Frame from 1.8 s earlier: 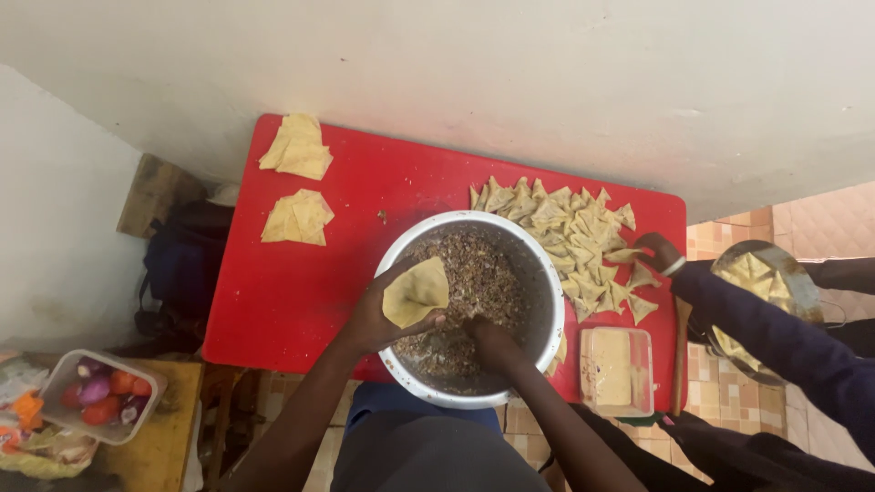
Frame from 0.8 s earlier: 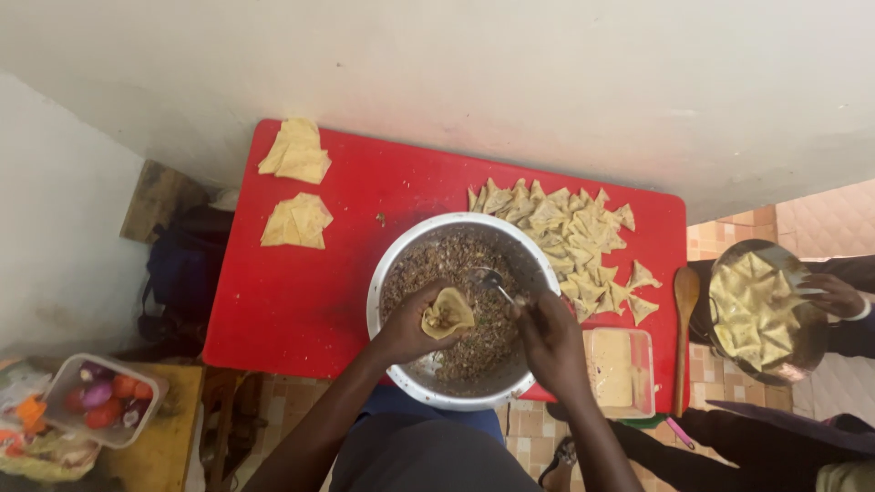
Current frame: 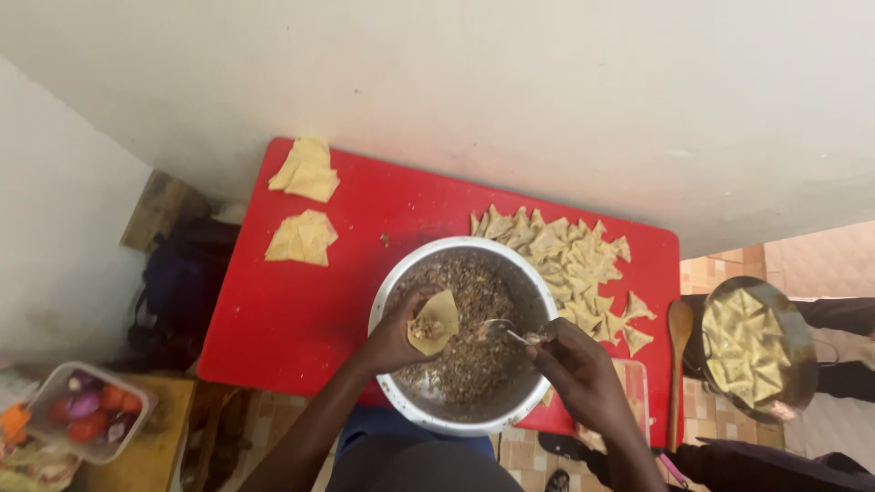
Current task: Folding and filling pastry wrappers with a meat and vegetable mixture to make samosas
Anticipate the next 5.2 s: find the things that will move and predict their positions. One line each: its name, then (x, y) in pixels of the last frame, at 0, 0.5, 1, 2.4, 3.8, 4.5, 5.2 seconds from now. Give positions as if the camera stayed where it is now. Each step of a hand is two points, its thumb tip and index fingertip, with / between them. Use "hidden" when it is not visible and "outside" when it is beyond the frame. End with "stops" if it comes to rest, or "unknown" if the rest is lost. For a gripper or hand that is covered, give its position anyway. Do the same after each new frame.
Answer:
metal spoon: (503, 329) (504, 311) (491, 324) stops
samosa pastry wrapper: (432, 324) (481, 357) (475, 329) (501, 346) (502, 343) (538, 370) (587, 383)
left hand: (446, 352)/(441, 291) (490, 392)/(492, 297) (490, 364)/(466, 312) (515, 368)/(522, 349) (511, 347)/(514, 339) (543, 385)/(546, 352) (576, 397)/(585, 371)
right hand: (531, 352)/(527, 344) (499, 329)/(502, 323) (513, 366)/(494, 356) (520, 365)/(516, 342) (597, 461)/(617, 449) (587, 426)/(604, 426) (607, 395)/(616, 388)

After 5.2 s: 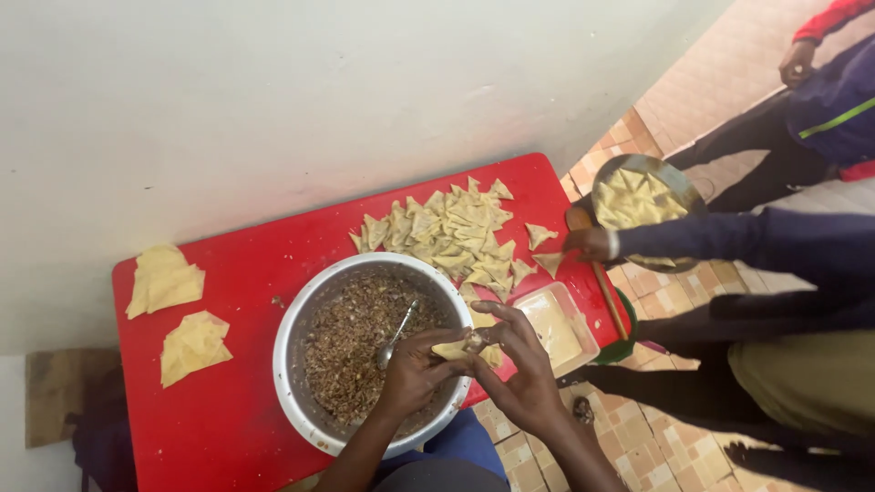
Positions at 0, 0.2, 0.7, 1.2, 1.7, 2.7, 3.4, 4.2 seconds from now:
samosa pastry wrapper: (462, 350) (447, 350) (436, 332) (482, 331) (527, 257) hidden hidden hidden
samosa pastry wrapper: (485, 330) (485, 330) (485, 330) (485, 330) (485, 330) (485, 330) (461, 328) (412, 359)
left hand: (470, 362)/(469, 334) (457, 357)/(456, 329) (441, 335)/(447, 320) (490, 345)/(487, 306) (531, 266)/(531, 254) (526, 394)/(522, 365) (437, 343)/(425, 314) (431, 419)/(387, 310)
right hand: (469, 356)/(472, 345) (450, 370)/(454, 365) (435, 365)/(441, 342) (486, 349)/(510, 331) (537, 348)/(533, 333) (495, 288)/(491, 283) (458, 327)/(465, 316) (391, 321)/(394, 323)

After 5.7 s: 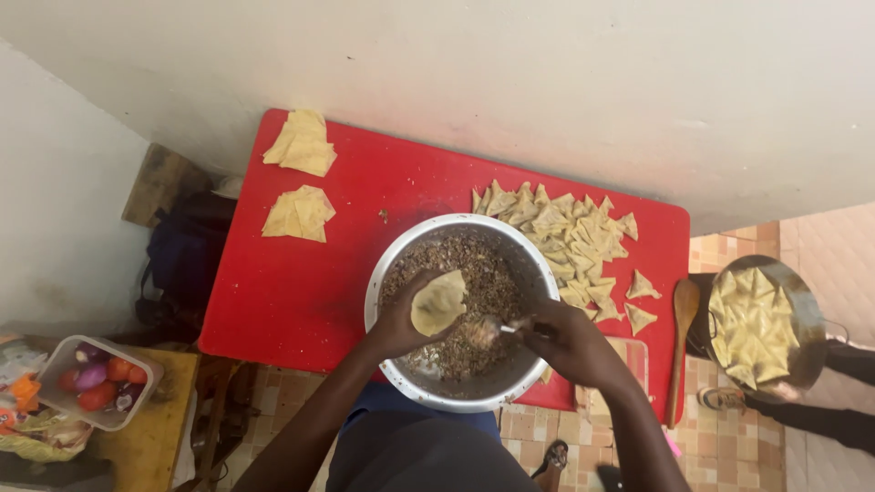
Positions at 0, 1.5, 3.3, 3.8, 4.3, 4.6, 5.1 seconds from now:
metal spoon: (495, 328) (507, 300) hidden hidden (461, 320) stops
samosa pastry wrapper: (437, 303) (458, 325) hidden hidden (475, 315) (483, 331) (552, 359)
left hand: (443, 328)/(439, 281) (472, 361)/(462, 292) unknown
right hand: (526, 341)/(516, 330) (526, 319)/(524, 312) unknown

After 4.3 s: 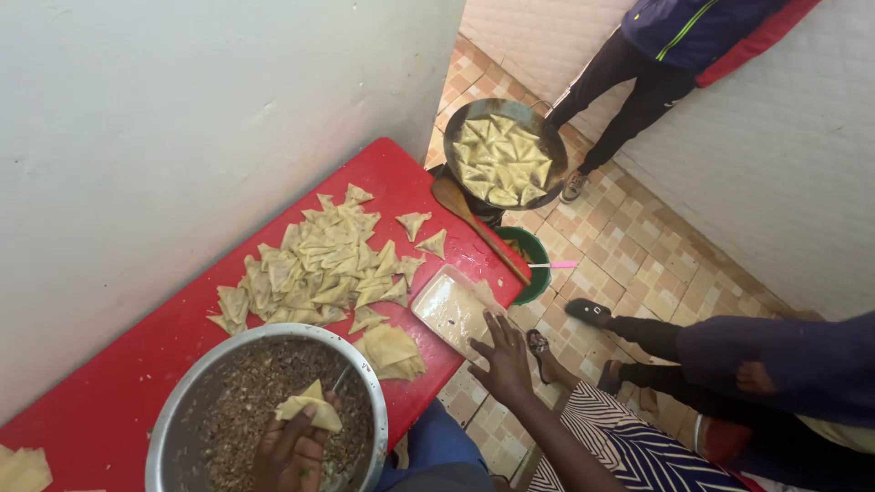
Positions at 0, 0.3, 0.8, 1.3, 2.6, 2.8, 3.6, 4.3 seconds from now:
samosa pastry wrapper: (310, 409) (327, 415) (371, 389) (358, 376) hidden hidden hidden hidden
left hand: (309, 409)/(315, 387) (324, 419)/(322, 395) (386, 404)/(370, 367) (347, 364)/(340, 346) (228, 411)/(133, 420) (235, 454)/(146, 458) (457, 472)/(467, 453) (463, 426)/(449, 398)
right hand: (470, 368)/(468, 342) (462, 356)/(461, 345) (428, 365)/(430, 343) (356, 405)/(376, 377) (402, 357)/(384, 341) (398, 343)/(390, 339) (408, 351)/(385, 339) (407, 357)/(386, 346)

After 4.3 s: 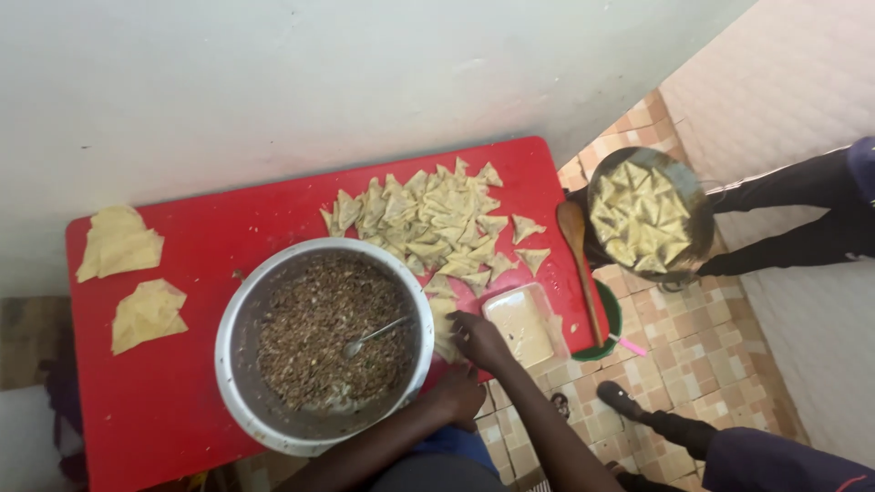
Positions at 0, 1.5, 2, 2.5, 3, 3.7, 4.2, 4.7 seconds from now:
metal spoon: (366, 339) (366, 339) hidden hidden hidden hidden (328, 349) (317, 333)
samosa pastry wrapper: (446, 328) (417, 323) (345, 328) (312, 364) (306, 353) (226, 354) (268, 351) (295, 362)
left hand: (474, 430)/(473, 398) (411, 337)/(409, 293) (353, 331)/(339, 314) (327, 373)/(325, 312) (319, 392)/(312, 321) (243, 388)/(228, 319) (278, 382)/(261, 320) (310, 392)/(294, 323)
right hand: (459, 340)/(447, 319) (435, 311)/(439, 296) (354, 323)/(353, 308) (309, 330)/(306, 311) (320, 298)/(318, 298) (382, 363)/(387, 353) (355, 340)/(356, 335) (329, 349)/(342, 335)

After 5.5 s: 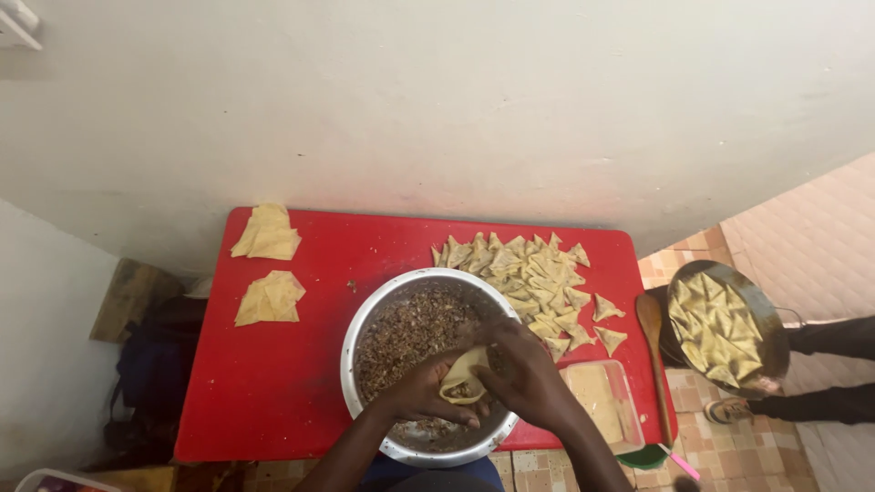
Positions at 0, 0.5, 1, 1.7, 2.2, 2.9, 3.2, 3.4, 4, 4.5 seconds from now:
samosa pastry wrapper: (465, 376) (474, 388) (484, 371) (474, 356) (477, 367) (513, 358) (516, 358) (514, 360) (550, 386) (530, 365)
left hand: (475, 422)/(492, 377) (486, 428)/(495, 380) (493, 409)/(500, 352) (491, 372)/(501, 358) (497, 395)/(517, 366) (514, 357)/(511, 347) (522, 362)/(519, 343) (520, 362)/(519, 349) (550, 401)/(552, 370) (522, 371)/(529, 345)
right hand: (477, 367)/(474, 333) (467, 351)/(484, 344) (496, 333)/(496, 318) (486, 354)/(488, 335) (498, 378)/(483, 365) (597, 438)/(600, 418) (580, 450)/(587, 427) (578, 442)/(586, 441) (579, 405)/(593, 384) (526, 394)/(535, 361)

